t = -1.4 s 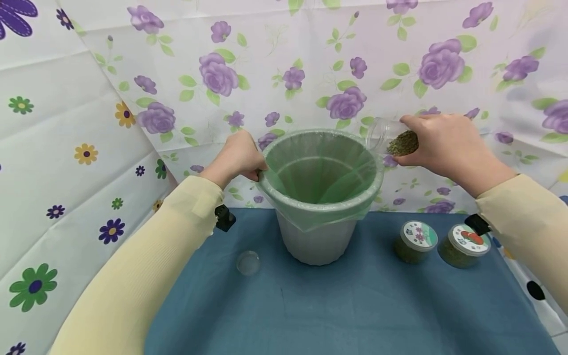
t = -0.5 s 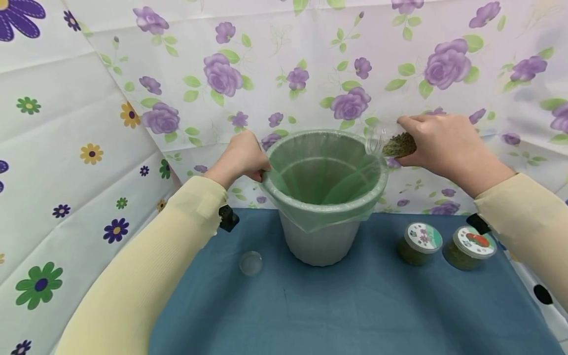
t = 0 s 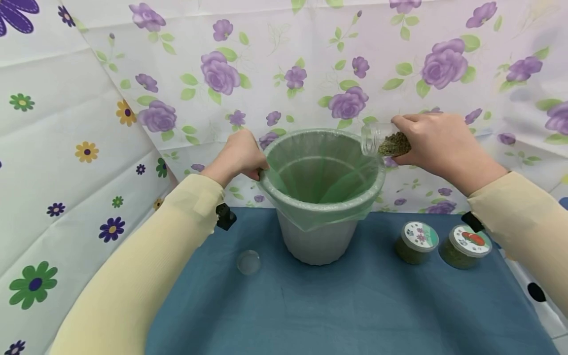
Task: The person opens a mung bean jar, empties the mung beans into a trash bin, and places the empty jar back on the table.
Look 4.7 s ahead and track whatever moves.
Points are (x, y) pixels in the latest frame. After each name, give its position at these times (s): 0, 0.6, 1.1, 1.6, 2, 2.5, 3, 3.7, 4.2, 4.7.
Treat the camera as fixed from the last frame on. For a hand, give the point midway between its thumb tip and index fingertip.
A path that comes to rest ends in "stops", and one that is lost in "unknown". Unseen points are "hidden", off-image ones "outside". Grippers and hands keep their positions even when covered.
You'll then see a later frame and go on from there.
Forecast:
right hand: (390, 148) (388, 148) (386, 146) (386, 145) (384, 144) (382, 145) stops

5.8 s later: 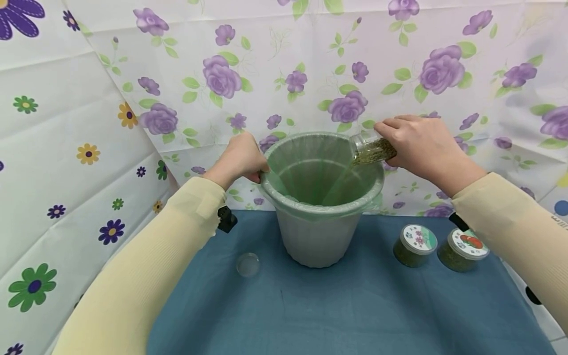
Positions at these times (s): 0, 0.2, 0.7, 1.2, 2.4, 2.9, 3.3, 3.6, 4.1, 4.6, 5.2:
clear plastic jar: (375, 146) (374, 146) (372, 145) (371, 144) (366, 146) stops

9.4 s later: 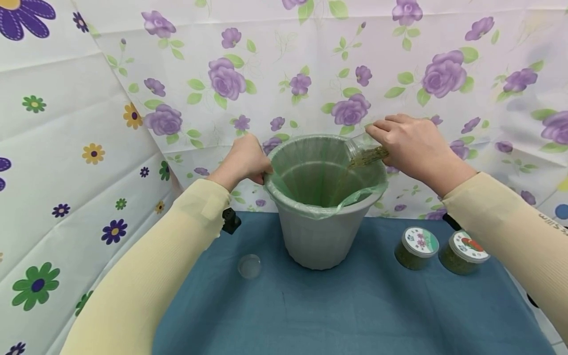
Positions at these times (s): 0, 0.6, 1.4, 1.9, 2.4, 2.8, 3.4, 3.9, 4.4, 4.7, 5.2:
right hand: (371, 146) (370, 145) (367, 143) (364, 142) (362, 142) (362, 142) (364, 140) stops

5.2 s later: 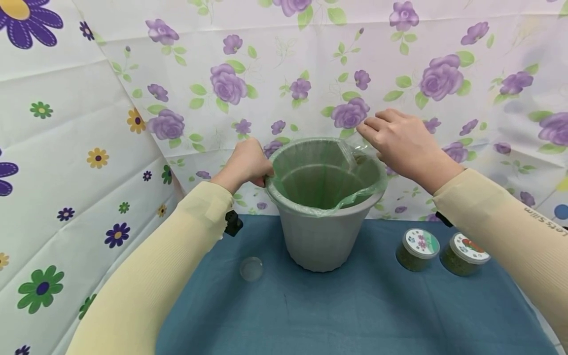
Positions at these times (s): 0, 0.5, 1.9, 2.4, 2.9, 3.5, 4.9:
clear plastic jar: (359, 149) (358, 149) (359, 149) (361, 149) (374, 148) (398, 154) (386, 228)
right hand: (363, 139) (361, 132) (361, 135) (363, 134) (375, 143) (392, 159) (373, 229)

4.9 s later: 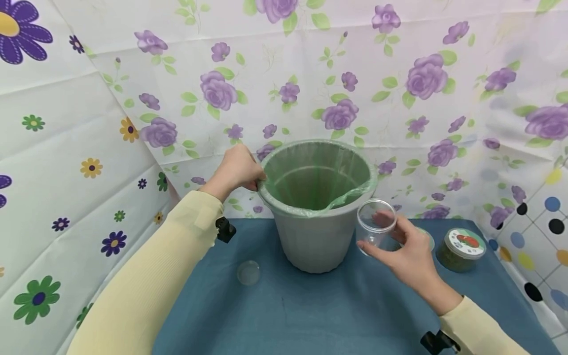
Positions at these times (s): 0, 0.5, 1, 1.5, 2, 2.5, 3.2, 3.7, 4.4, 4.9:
clear plastic jar: (375, 227) (336, 264) (294, 274) (286, 274) stops
left hand: (259, 179) (260, 179) (259, 179) (260, 179) (260, 179) (260, 179) (264, 179) (264, 175) (239, 194) (249, 253)
right hand: (364, 228) (327, 263) (290, 273) (280, 271) (278, 272) (278, 273) (308, 274) (358, 263) (380, 270) (379, 273)

